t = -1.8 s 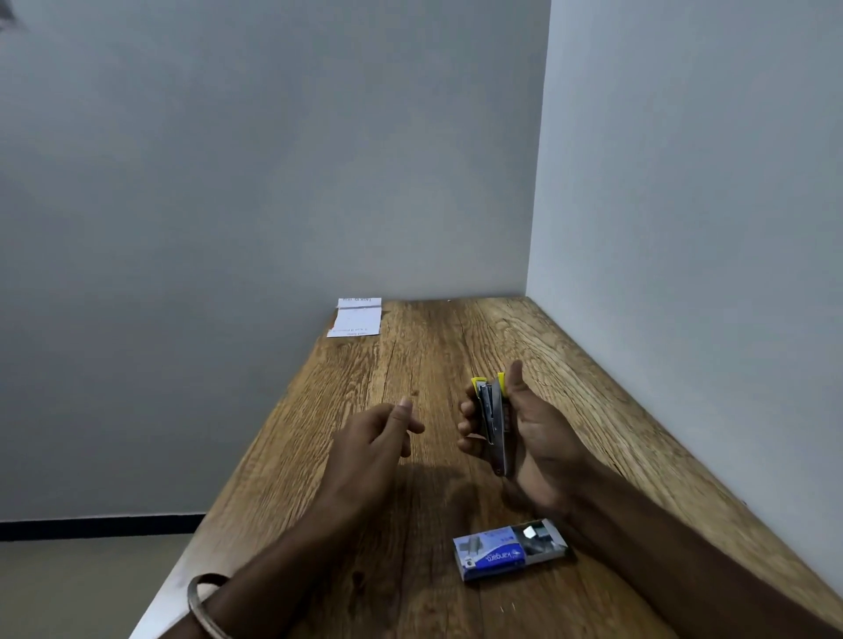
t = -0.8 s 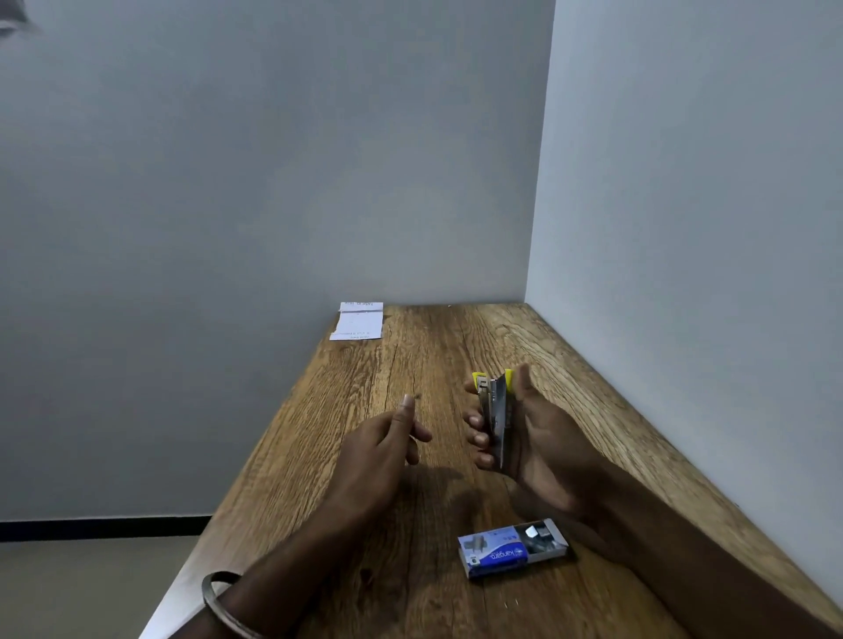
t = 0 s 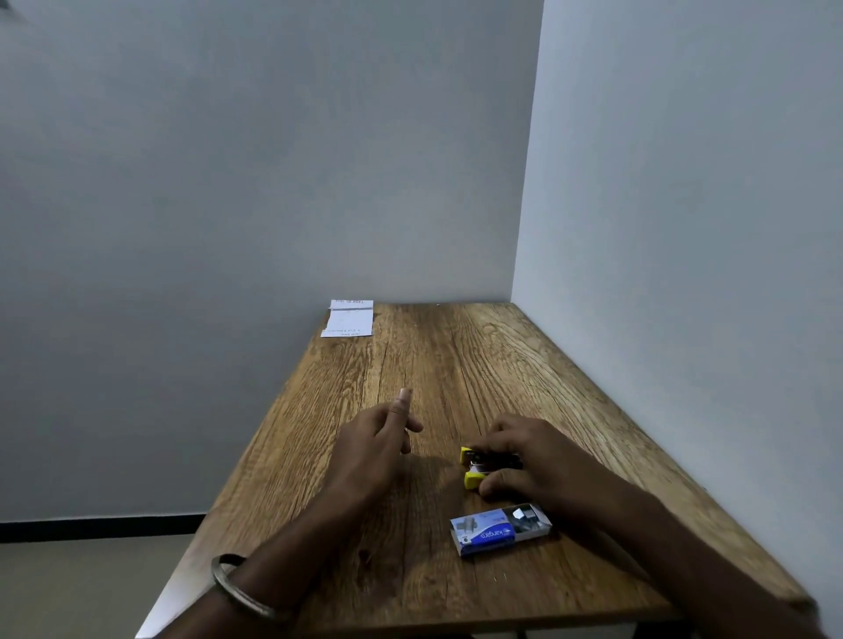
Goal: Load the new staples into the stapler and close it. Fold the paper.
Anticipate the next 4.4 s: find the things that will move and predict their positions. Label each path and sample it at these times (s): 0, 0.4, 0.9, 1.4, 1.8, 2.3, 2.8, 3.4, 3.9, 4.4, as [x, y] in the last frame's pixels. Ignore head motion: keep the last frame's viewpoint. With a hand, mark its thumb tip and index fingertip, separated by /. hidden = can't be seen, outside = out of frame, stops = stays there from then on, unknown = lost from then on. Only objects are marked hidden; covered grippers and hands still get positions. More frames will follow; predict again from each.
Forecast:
white printed paper: [349, 319] [349, 319] [349, 319] [347, 314] [347, 316] [348, 333] [358, 383] [355, 417] stops
left hand: [401, 389]/[420, 427] [401, 401]/[399, 405] [341, 347]/[336, 326] [346, 338]/[340, 328] [347, 343]/[345, 347] [350, 363]/[343, 372] [350, 421]/[350, 429] [313, 449]/[327, 426] [323, 469]/[327, 444] [323, 458]/[324, 452]
right hand: [474, 486]/[459, 441] [439, 413]/[426, 382] [368, 348]/[366, 316] [358, 342]/[357, 320] [351, 343]/[353, 334] [361, 366]/[362, 364] [379, 432]/[380, 430] [408, 440]/[395, 420] [385, 461]/[380, 441] [388, 455]/[383, 442]

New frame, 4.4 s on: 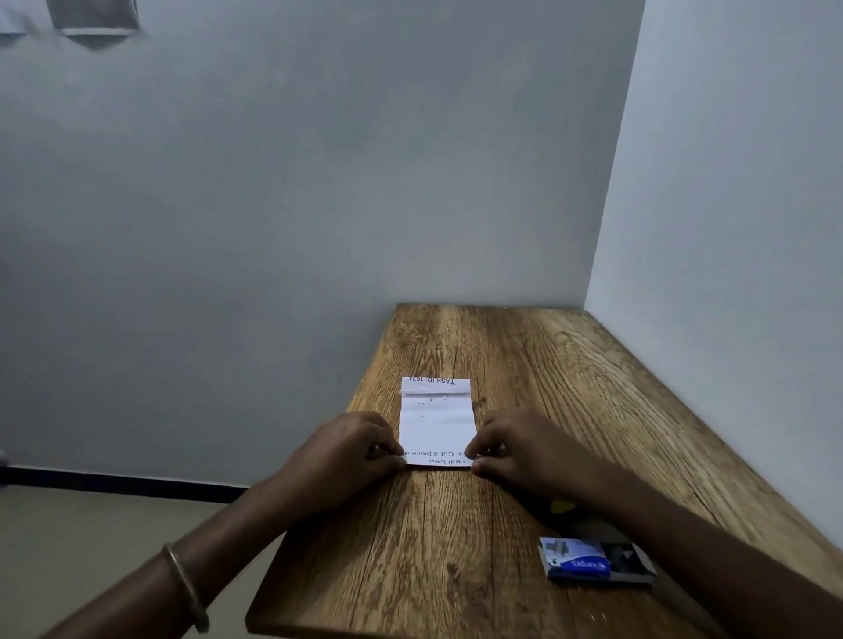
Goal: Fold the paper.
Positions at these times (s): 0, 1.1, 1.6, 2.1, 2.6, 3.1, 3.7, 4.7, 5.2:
left hand: [405, 460]/[404, 453] [410, 455]/[409, 452] [406, 438]/[387, 457] [404, 444]/[386, 458] [406, 447]/[391, 450] [466, 493]/[451, 440] [457, 491]/[458, 433] [420, 496]/[426, 444] [418, 461]/[421, 450]
right hand: [469, 464]/[463, 450] [475, 453]/[475, 451] [469, 438]/[488, 450] [469, 443]/[493, 453] [467, 449]/[496, 450] [469, 440]/[483, 436] [454, 486]/[442, 432] [483, 468]/[465, 438] [452, 458]/[455, 447]

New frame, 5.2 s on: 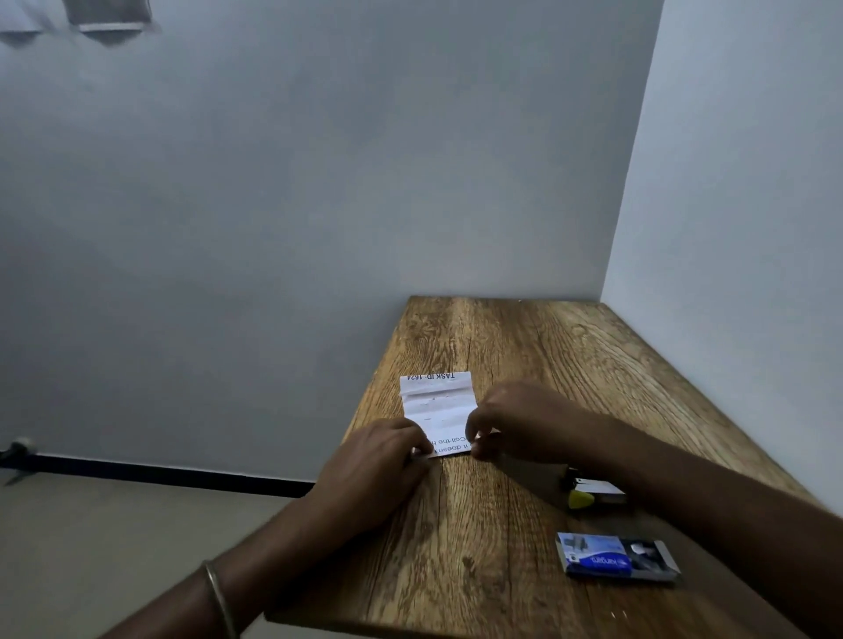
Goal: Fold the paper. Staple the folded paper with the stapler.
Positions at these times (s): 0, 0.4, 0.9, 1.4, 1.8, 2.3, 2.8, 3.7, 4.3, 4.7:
yellow and silver stapler: [595, 491] [595, 491] [595, 491] [609, 486] [602, 454] [503, 464] [490, 453] [484, 446] stops
white printed paper: [439, 412] [439, 410] [444, 407] [450, 399] [450, 393] [440, 382] stops
left hand: [433, 453]/[436, 442] [428, 401]/[397, 411] [433, 430]/[425, 431] [430, 435]/[417, 428] [432, 437]/[416, 429] [433, 427]/[423, 426] [433, 422]/[428, 422] [436, 423]/[432, 422] [439, 426]/[427, 428] [433, 425]/[426, 427]
right hand: [468, 451]/[471, 439] [474, 433]/[496, 444] [481, 435]/[488, 441] [596, 497]/[576, 450] [579, 466]/[569, 447] [458, 432]/[464, 451] [453, 428]/[452, 420] [449, 414]/[451, 427] [450, 420]/[454, 432] [456, 412]/[452, 431]

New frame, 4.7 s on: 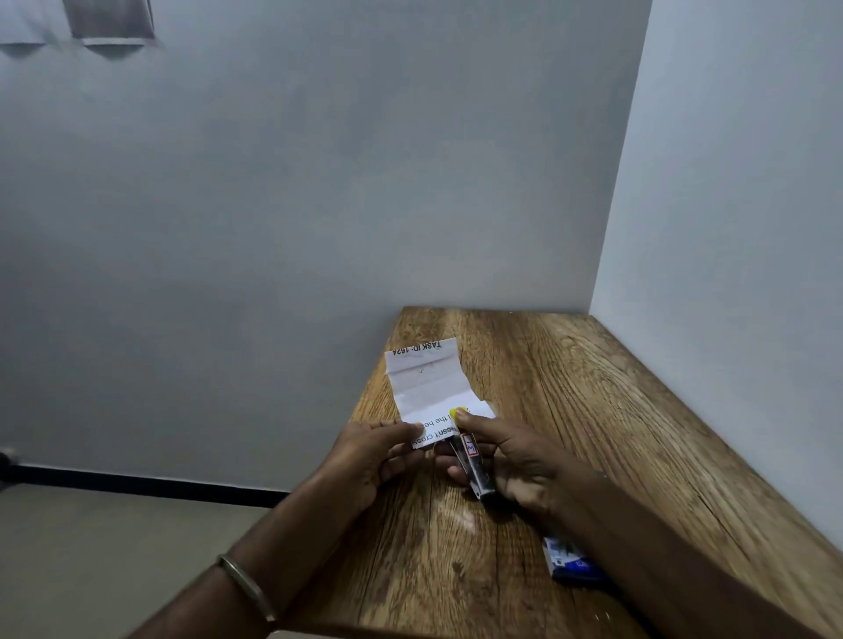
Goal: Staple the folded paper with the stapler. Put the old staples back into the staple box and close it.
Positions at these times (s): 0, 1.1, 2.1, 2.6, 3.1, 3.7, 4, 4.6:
yellow and silver stapler: [472, 456] [559, 479] [562, 486] stops
white printed paper: [432, 389] [438, 396] [432, 401] [424, 417] [416, 397] [418, 342] [415, 328] [414, 327]
left hand: [425, 434]/[418, 436] [427, 436]/[418, 435] [418, 435]/[415, 436] [409, 431]/[415, 415] [409, 440]/[409, 444] [411, 374]/[404, 382] [410, 357]/[403, 364] [411, 357]/[405, 363]
right hand: [447, 421]/[443, 439] [543, 504]/[535, 480] [467, 432]/[450, 426] [442, 440]/[439, 437] [428, 460]/[429, 436] [417, 384]/[424, 362] [414, 365]/[423, 346] [414, 365]/[422, 344]

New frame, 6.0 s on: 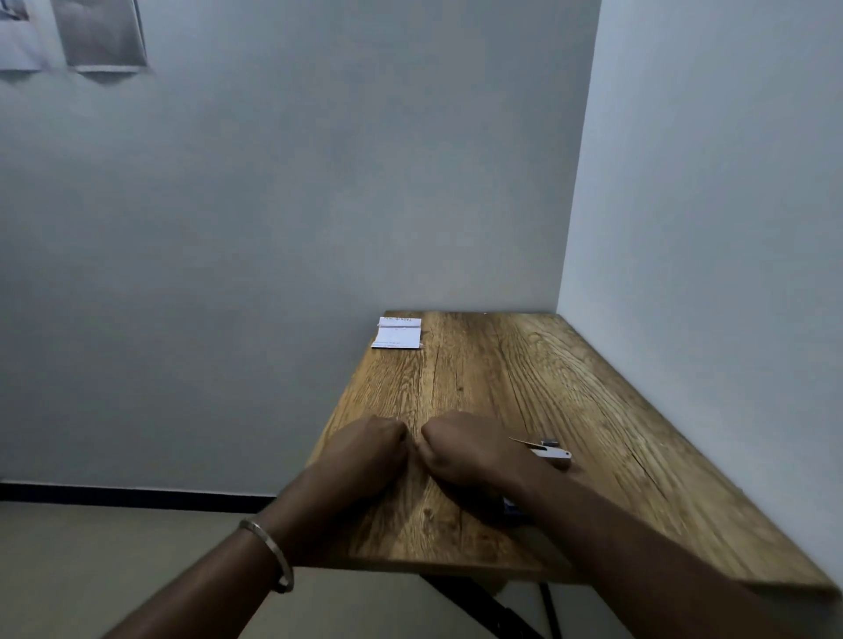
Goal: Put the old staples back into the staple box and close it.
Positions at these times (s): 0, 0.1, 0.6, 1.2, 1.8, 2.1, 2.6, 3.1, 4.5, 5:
blue staple box: [514, 506] [514, 506] [514, 506] [514, 506] [514, 506] [514, 506] [546, 494] [540, 495] [542, 498] [531, 498]
small strip of staples: [549, 443] [549, 443] [549, 443] [549, 443] [542, 435] [533, 433] [533, 433] [533, 433] [533, 433] hidden
left hand: [404, 432]/[397, 448] [409, 445]/[403, 459] [423, 492]/[434, 474] [447, 486]/[452, 459] [532, 508]/[524, 460] [532, 510]/[527, 463] [532, 507]/[530, 466] [530, 509]/[529, 472] [523, 510]/[522, 481] [522, 511]/[521, 480]
right hand: [420, 438]/[439, 452] [419, 452]/[433, 462] [428, 503]/[420, 478] [493, 474]/[482, 449] [548, 439]/[536, 426] [549, 437]/[545, 434] [541, 423]/[534, 421] [568, 501]/[558, 486] [586, 518]/[576, 494] [553, 514]/[554, 476]

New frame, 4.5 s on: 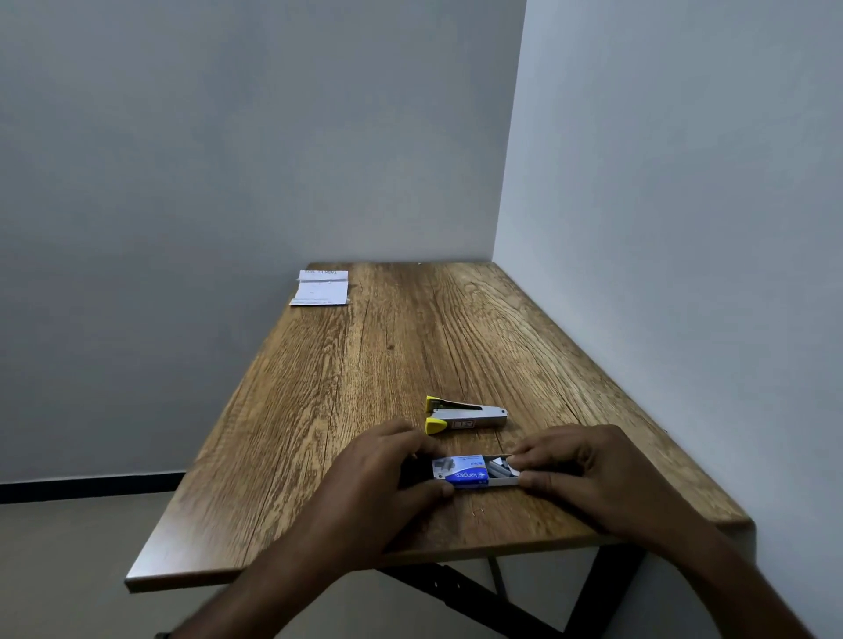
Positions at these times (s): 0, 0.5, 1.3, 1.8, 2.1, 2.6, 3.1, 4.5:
yellow and silver stapler: [464, 415] [464, 415] [464, 415] [464, 415] [464, 415] [466, 419] [448, 361] [458, 274]
blue staple box: [474, 470] [461, 472] [461, 472] [468, 394] [468, 402] [469, 404] [449, 354] [459, 272]
left hand: [453, 484]/[453, 450] [453, 484]/[452, 449] [454, 491]/[452, 442] [458, 401]/[457, 372] [458, 407]/[456, 387] [457, 414]/[458, 389] [443, 360]/[439, 345] [449, 274]/[449, 274]
right hand: [519, 483]/[510, 459] [486, 482]/[487, 442] [478, 495]/[466, 439] [482, 405]/[476, 380] [482, 415]/[477, 391] [482, 421]/[478, 397] [461, 366]/[456, 354] [466, 280]/[465, 269]

